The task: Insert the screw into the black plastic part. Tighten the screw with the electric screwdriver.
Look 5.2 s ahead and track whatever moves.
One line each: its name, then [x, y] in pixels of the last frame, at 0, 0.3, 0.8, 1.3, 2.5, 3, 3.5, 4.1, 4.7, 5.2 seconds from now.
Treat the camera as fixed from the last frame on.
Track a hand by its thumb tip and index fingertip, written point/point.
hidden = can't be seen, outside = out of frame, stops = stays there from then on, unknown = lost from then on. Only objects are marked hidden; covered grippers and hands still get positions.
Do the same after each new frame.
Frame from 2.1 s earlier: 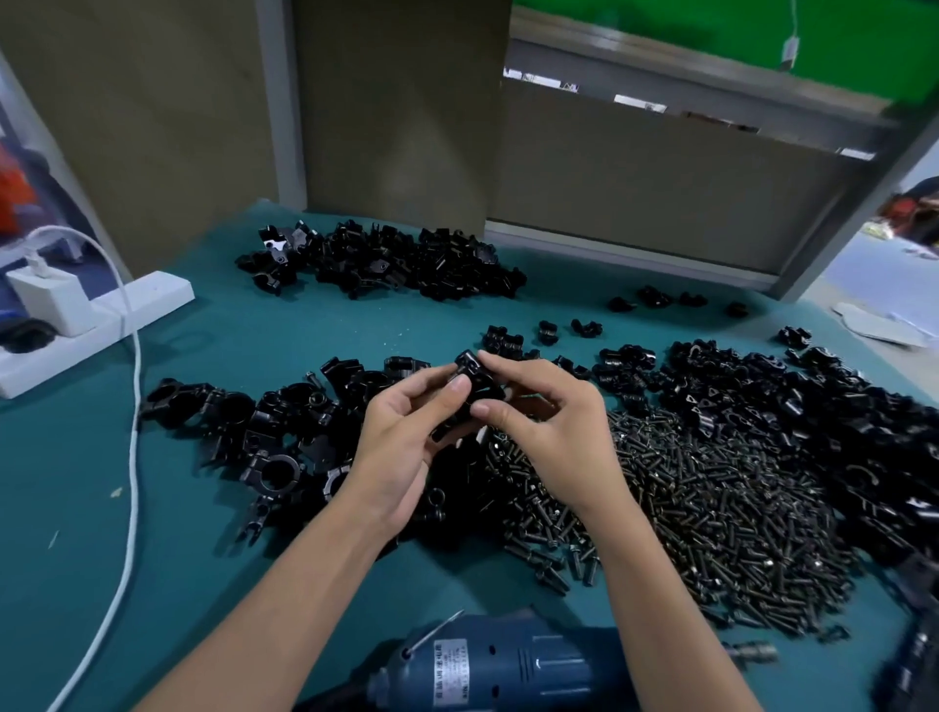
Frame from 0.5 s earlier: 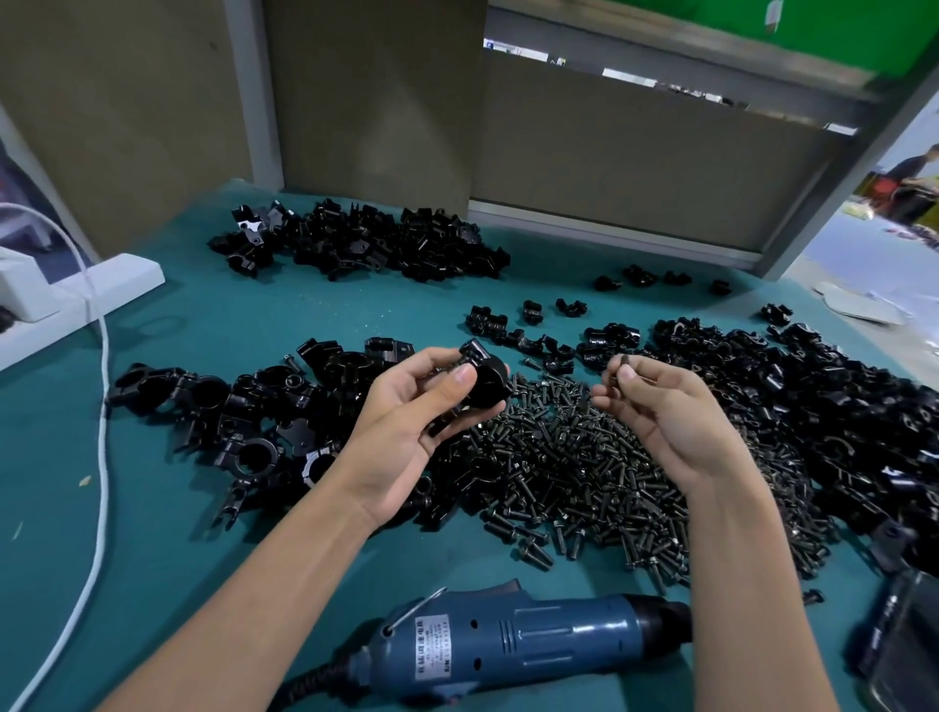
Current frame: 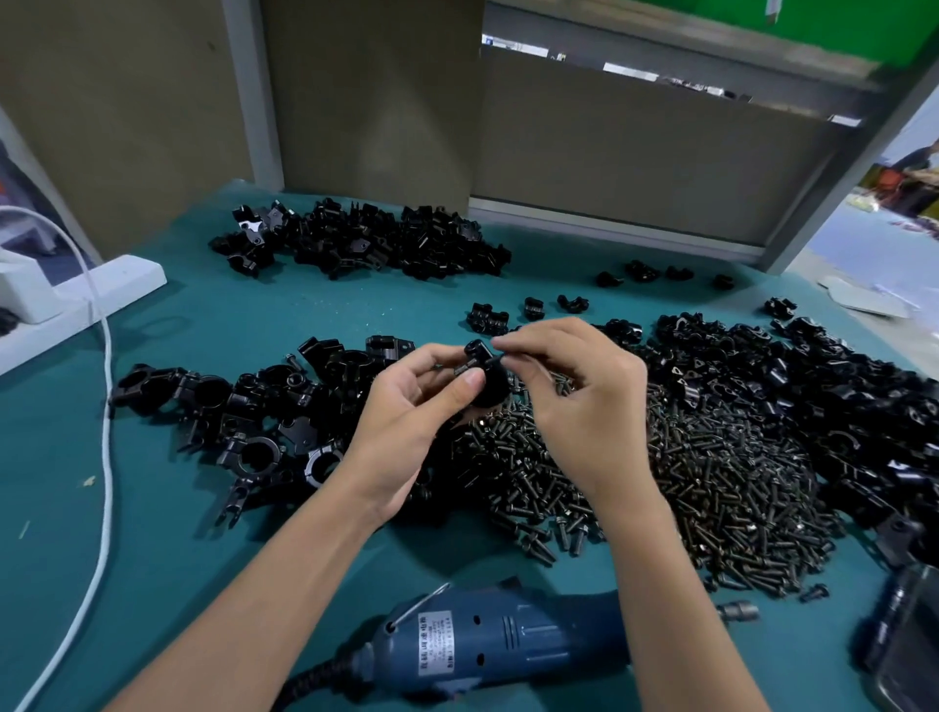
blue electric screwdriver: [543, 636] [543, 636] [543, 636] [543, 636] [543, 636] [543, 636] [543, 636] [543, 636] [546, 639] [618, 475]
black plastic ring clamp: [483, 377] [483, 378] [460, 366] [460, 369] [460, 371] [458, 371] [456, 367] [453, 371] [414, 347] [397, 356]
dark metal screw: [491, 349] [491, 350] [456, 333] [458, 335] [459, 337] [455, 338] [451, 333] hidden hidden hidden
dark metal screw: hidden hidden hidden hidden hidden hidden [676, 372] [481, 356] hidden hidden
left hand: [480, 380]/[481, 361] [483, 382]/[481, 360] [449, 358]/[455, 354] [451, 362]/[458, 356] [450, 361]/[457, 357] [447, 362]/[452, 361] [442, 356]/[453, 356] [441, 361]/[450, 354] [396, 335]/[423, 327] [438, 367]/[425, 316]
right hand: [514, 350]/[503, 337] [515, 359]/[503, 320] [551, 427]/[549, 406] [608, 400]/[593, 379] [566, 444]/[528, 424] [697, 434]/[722, 451] [673, 372]/[692, 371] [482, 362]/[488, 358] outside/[480, 589] unknown

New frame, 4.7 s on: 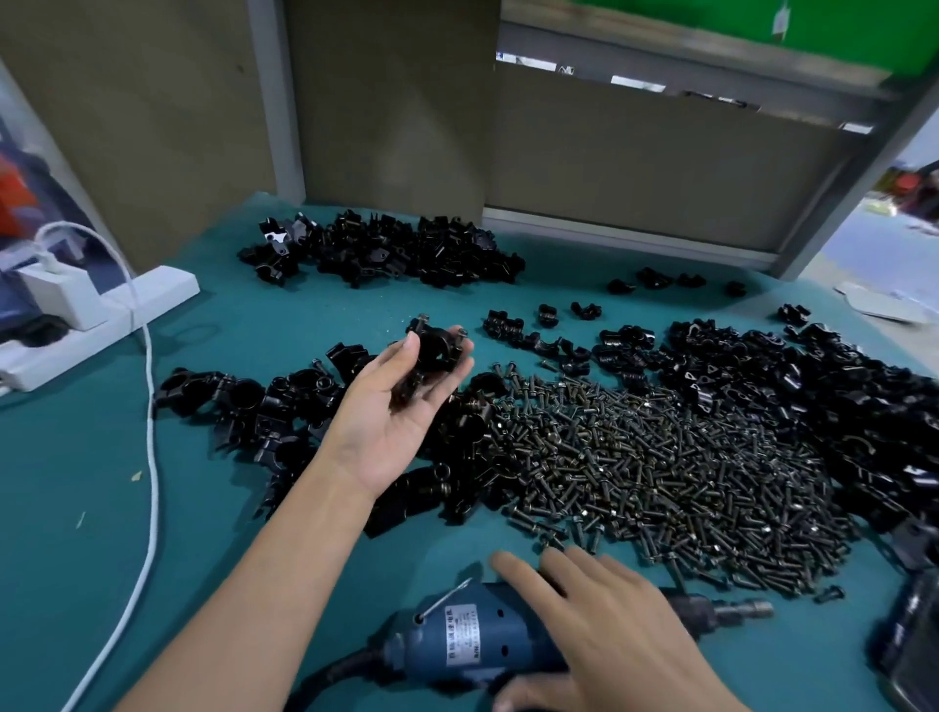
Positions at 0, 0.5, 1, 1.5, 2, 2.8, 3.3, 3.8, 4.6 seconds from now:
blue electric screwdriver: [562, 628] [629, 474] [684, 350] [668, 307] [644, 289] [638, 297] [637, 298] [631, 306] [633, 296]
black plastic ring clamp: [434, 351] [419, 359] [424, 369] [433, 378] [431, 377] [432, 381] [430, 380] [429, 376] [429, 386]
left hand: [418, 339]/[442, 332] [458, 369]/[444, 322] [457, 390]/[456, 342] [465, 404]/[471, 347] [463, 405]/[466, 350] [460, 409]/[465, 358] [462, 409]/[465, 357] [461, 406]/[462, 355] [463, 416]/[467, 363]

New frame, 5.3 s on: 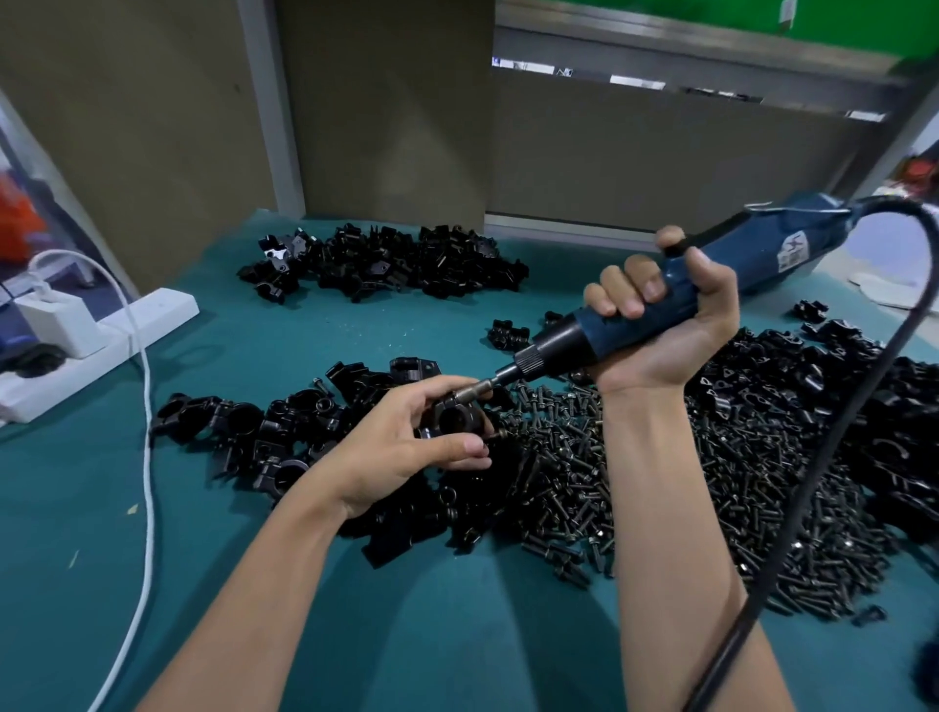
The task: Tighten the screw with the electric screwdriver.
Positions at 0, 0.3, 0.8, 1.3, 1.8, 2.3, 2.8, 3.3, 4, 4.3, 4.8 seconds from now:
blue electric screwdriver: [668, 295] [726, 292] [705, 301] [682, 302] [671, 318] [676, 365] [677, 358] [678, 372] [675, 374] [677, 374] [695, 360]
black plastic ring clamp: [453, 418] [439, 401] [434, 391] [438, 395] [430, 394] [435, 407] stops
left hand: [483, 445]/[493, 388] [471, 427]/[476, 377] [469, 419]/[468, 367] [484, 423]/[474, 368] [473, 425]/[471, 370] [472, 444]/[465, 374] [472, 446]/[467, 383] [476, 449]/[468, 384] [475, 445]/[468, 383] [476, 445]/[472, 383] [485, 445]/[476, 387]
right hand: [678, 251]/[654, 242] [751, 242]/[706, 221] [716, 260]/[697, 253] [694, 263]/[675, 257] [682, 280]/[666, 277] [695, 322]/[670, 318] [689, 318]/[674, 317] [693, 331]/[677, 334] [691, 333]/[675, 339] [691, 335]/[676, 339] [711, 319]/[687, 304]

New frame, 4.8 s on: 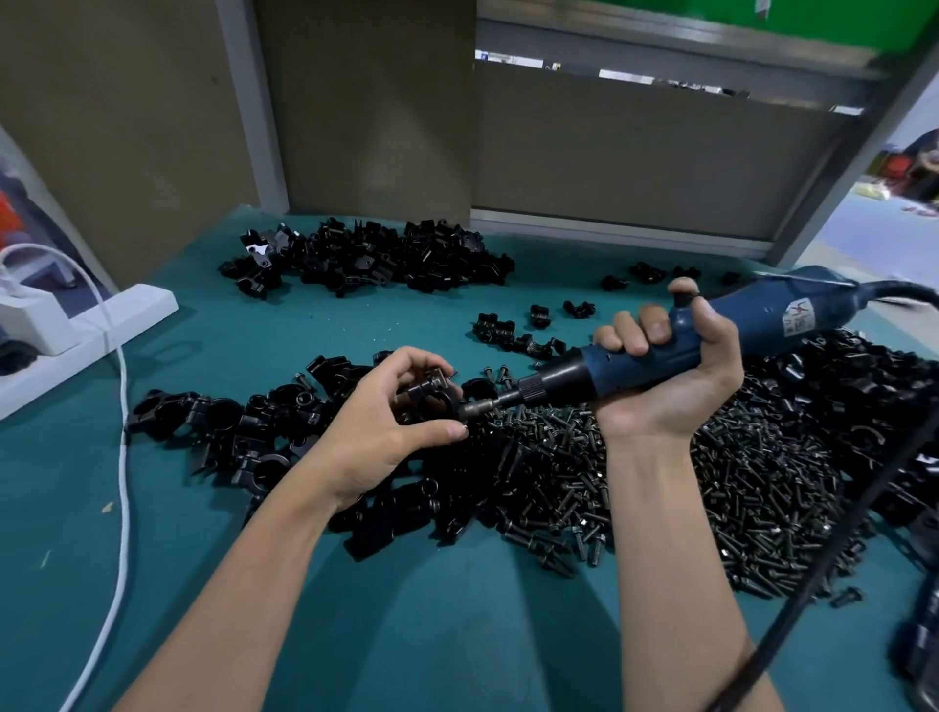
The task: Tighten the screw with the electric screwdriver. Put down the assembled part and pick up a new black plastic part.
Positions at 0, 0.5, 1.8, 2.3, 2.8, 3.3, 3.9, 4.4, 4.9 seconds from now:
blue electric screwdriver: [672, 345] [718, 339] [598, 622] hidden hidden hidden hidden [572, 605] [572, 605]
black plastic ring clamp: [425, 401] [411, 387] [396, 380] [398, 366] stops
left hand: [466, 435]/[457, 377] [445, 412]/[429, 365] [399, 379]/[422, 353] unknown
right hand: [686, 304]/[664, 290] [741, 280]/[724, 282] [538, 610]/[560, 574] unknown

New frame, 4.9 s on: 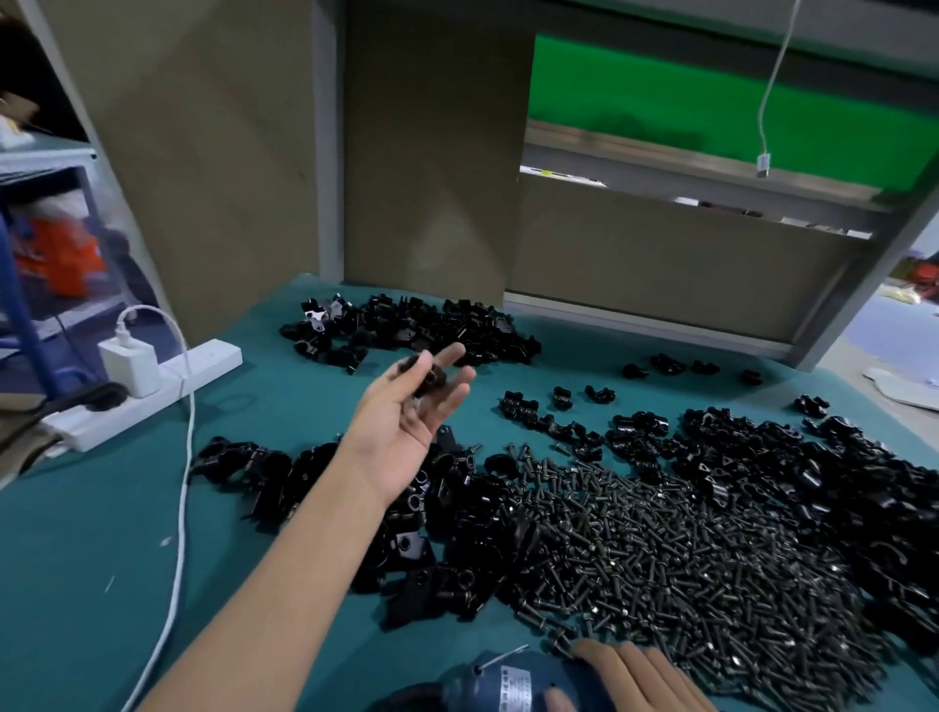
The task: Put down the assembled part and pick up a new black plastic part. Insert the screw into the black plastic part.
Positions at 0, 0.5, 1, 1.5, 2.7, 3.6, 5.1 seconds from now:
black plastic clamp base: hidden [446, 415] [485, 463] [520, 464] [509, 461] [500, 458] [502, 482]
small black clamp cap: hidden hidden hidden hidden [622, 412] [512, 447] [513, 471]

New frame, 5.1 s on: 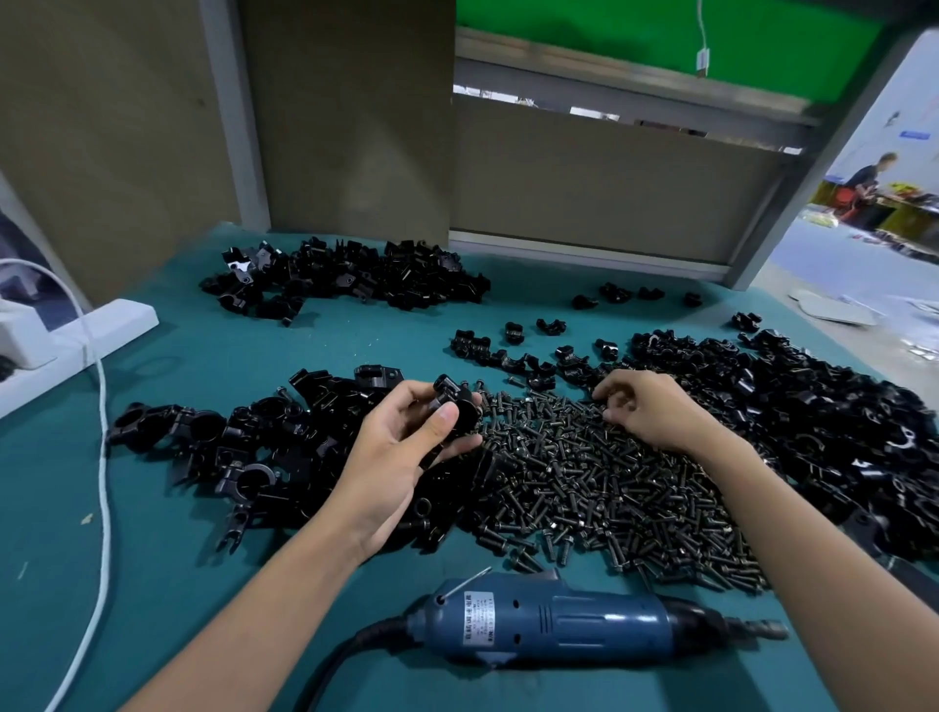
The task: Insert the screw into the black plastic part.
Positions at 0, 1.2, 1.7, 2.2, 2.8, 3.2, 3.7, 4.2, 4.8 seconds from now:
black plastic clamp base: [453, 414] [464, 416] [451, 410] [450, 409] [444, 412] [443, 412] [441, 414] [440, 423] [428, 411]
small black clamp cap: [464, 402] [474, 403] [461, 396] [460, 396] [453, 401] [450, 402] [449, 404] [449, 411] [436, 401]
dark metal screw: hidden [489, 351] [450, 372] [452, 375] [441, 378] [441, 382] [440, 384] [442, 393] [426, 380]
dark metal screw: hidden hidden hidden hidden hidden hidden [600, 397] [473, 416] [467, 417]
left hand: [450, 409]/[455, 405] [461, 413]/[470, 399] [436, 394]/[456, 384] [443, 399]/[455, 393] [437, 401]/[454, 393] [457, 432]/[456, 398] [460, 433]/[454, 397] [467, 437]/[464, 402] [454, 426]/[453, 389]
right hand: [608, 410]/[593, 404] [474, 361]/[483, 345] [481, 391]/[488, 383] [510, 378]/[511, 358] [713, 423]/[672, 395] [663, 452]/[656, 427] [600, 400]/[594, 392] [483, 408]/[469, 402] [505, 464]/[485, 420]

